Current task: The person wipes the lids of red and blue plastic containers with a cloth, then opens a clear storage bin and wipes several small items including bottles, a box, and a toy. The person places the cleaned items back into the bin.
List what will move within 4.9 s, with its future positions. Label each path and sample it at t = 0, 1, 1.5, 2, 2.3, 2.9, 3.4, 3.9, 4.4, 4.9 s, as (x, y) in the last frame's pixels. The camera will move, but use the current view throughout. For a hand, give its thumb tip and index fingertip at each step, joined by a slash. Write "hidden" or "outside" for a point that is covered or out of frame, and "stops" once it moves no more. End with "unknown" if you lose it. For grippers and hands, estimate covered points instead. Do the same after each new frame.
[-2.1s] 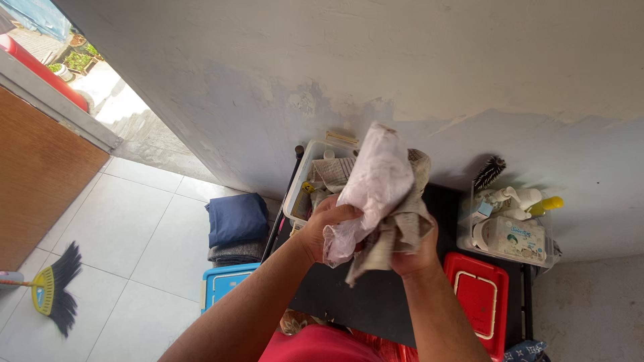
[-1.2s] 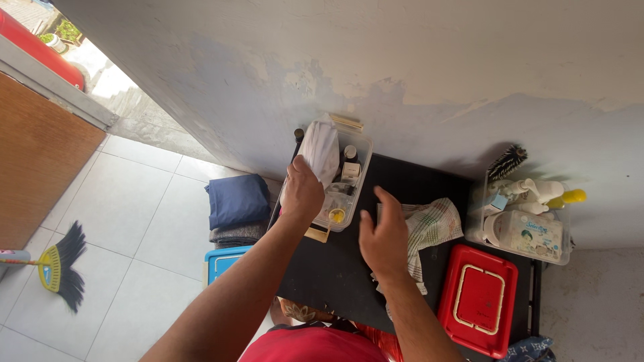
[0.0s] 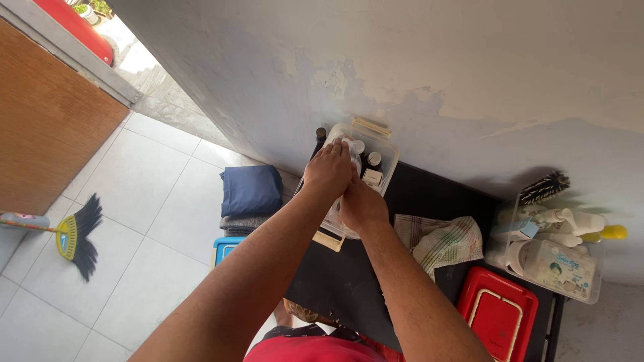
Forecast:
white plastic-wrapped bundle: (338, 166) (376, 192) stops
checked cloth: (435, 244) (431, 269) (439, 286) (411, 301) (411, 301) (411, 301) (411, 301) (442, 280) outside outside
red lid with cream handles: (497, 320) (485, 324) (480, 322) (531, 316) (414, 221) (394, 198) (403, 225) (334, 244) outside outside
small clear plastic bin: (352, 181) (380, 192) (380, 192) (390, 191) (384, 190) stops
left hand: (350, 162)/(343, 140) (394, 284)/(379, 272) (397, 300)/(407, 289) (457, 237)/(439, 211) (366, 176)/(363, 160) (348, 164)/(349, 149) (359, 196)/(365, 184) (291, 206)/(297, 181) outside outside
right hand: (346, 203)/(350, 170) (455, 333)/outside (468, 354)/outside (580, 349)/(576, 333) (452, 235)/(456, 232) (431, 214)/(437, 211) (474, 249)/(492, 243) (468, 268)/(472, 254) outside outside

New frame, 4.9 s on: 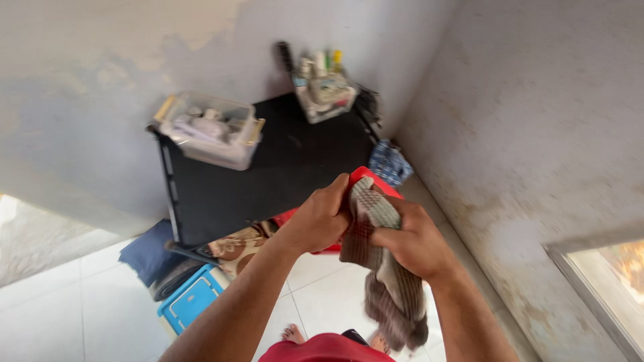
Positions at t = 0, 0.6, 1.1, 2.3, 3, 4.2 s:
checked cloth: (384, 256) outside outside outside outside outside
red lid with cream handles: (362, 201) outside outside outside outside outside
left hand: (347, 207)/(356, 183) (620, 310)/outside outside outside outside outside
right hand: (379, 236)/(366, 215) outside/(635, 318) outside outside outside outside

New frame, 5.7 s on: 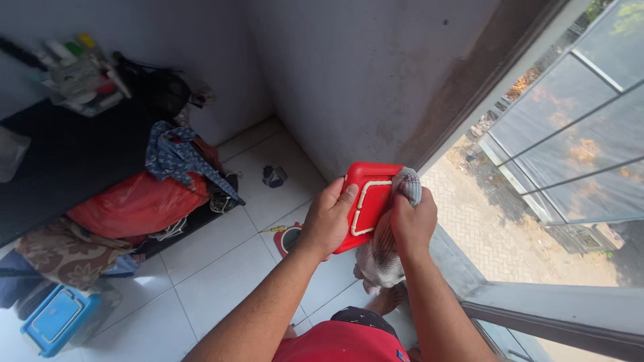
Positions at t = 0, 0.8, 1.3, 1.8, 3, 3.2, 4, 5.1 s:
checked cloth: (387, 236) (57, 267) (56, 178) outside outside outside (80, 108) (80, 108)
red lid with cream handles: (368, 204) outside outside outside outside outside outside outside
left hand: (355, 185)/(367, 189) outside outside outside outside outside outside outside
right hand: (401, 192)/(403, 191) outside outside outside outside outside outside outside

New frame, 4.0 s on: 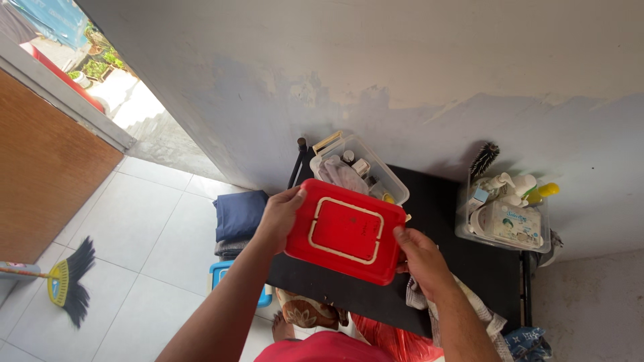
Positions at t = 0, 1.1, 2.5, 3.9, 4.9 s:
red lid with cream handles: (346, 231) (358, 179) (359, 194) (318, 202) (351, 198)
small clear plastic bin: (359, 176) (359, 176) (353, 211) (312, 219) (348, 210)
left hand: (301, 191)/(306, 189) (330, 181)/(304, 167) (315, 191)/(310, 196) (200, 312)/(210, 309) (325, 200)/(311, 196)
right hand: (400, 233)/(392, 238) (383, 210)/(385, 217) (394, 205)/(404, 215) (257, 256)/(246, 234) (399, 214)/(407, 213)

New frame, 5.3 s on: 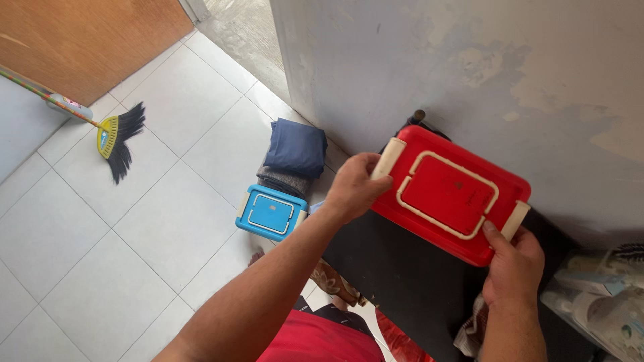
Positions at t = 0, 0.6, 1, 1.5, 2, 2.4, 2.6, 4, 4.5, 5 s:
red lid with cream handles: (449, 194) (205, 186) (186, 199) (189, 187) (193, 195) stops
small clear plastic bin: (443, 203) (207, 183) (187, 200) (190, 189) (196, 190) (196, 190) (196, 190) hidden hidden hidden
blue lid with white handles: (272, 213) (272, 213) (272, 213) (272, 213) (248, 212) (255, 206) (255, 206) (436, 203) (503, 277) (483, 254)
large clear plastic bin: (270, 233) (270, 233) (270, 233) (270, 233) (267, 220) (267, 214) (266, 214) (390, 289) outside (534, 342)
left hand: (386, 180)/(378, 161) (185, 196)/(183, 191) (175, 221)/(173, 222) (189, 210)/(189, 210) (227, 210)/(217, 204) (239, 209)/(229, 203) (237, 214)/(229, 210) (361, 119)/(328, 132) (431, 186)/(394, 195) (417, 179)/(387, 186)
right hand: (492, 222)/(498, 216) (254, 196)/(270, 188) (219, 193)/(228, 185) (214, 176)/(217, 167) (282, 214)/(300, 214) (286, 211)/(293, 210) (287, 207)/(294, 207) (539, 232)/(520, 247) (574, 309)/(545, 317) (542, 277)/(527, 289)

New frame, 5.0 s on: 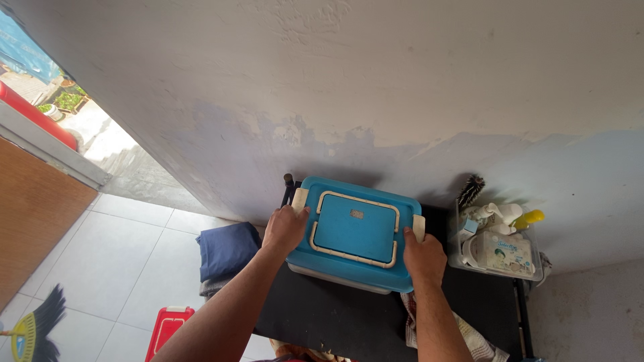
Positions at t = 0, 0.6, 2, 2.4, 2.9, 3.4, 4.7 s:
checked cloth: (458, 330) (458, 330) (458, 330) (458, 330) (446, 328) (474, 266) (48, 294)
blue lid with white handles: (355, 230) (354, 228) (355, 231) (387, 220) (404, 194) (427, 285) outside
large clear plastic bin: (348, 256) (351, 244) (335, 258) stops
left hand: (305, 207)/(294, 221) (306, 206)/(293, 219) (317, 216)/(293, 210) (330, 211)/(329, 192) (343, 215)/(346, 187) (366, 303)/(383, 284) outside/(31, 338)
right hand: (406, 226)/(412, 239) (408, 229)/(415, 248) (411, 243)/(423, 241) (486, 249)/(478, 241) (458, 317)/(483, 315) (429, 252)/(450, 219) (67, 295)/(89, 252)

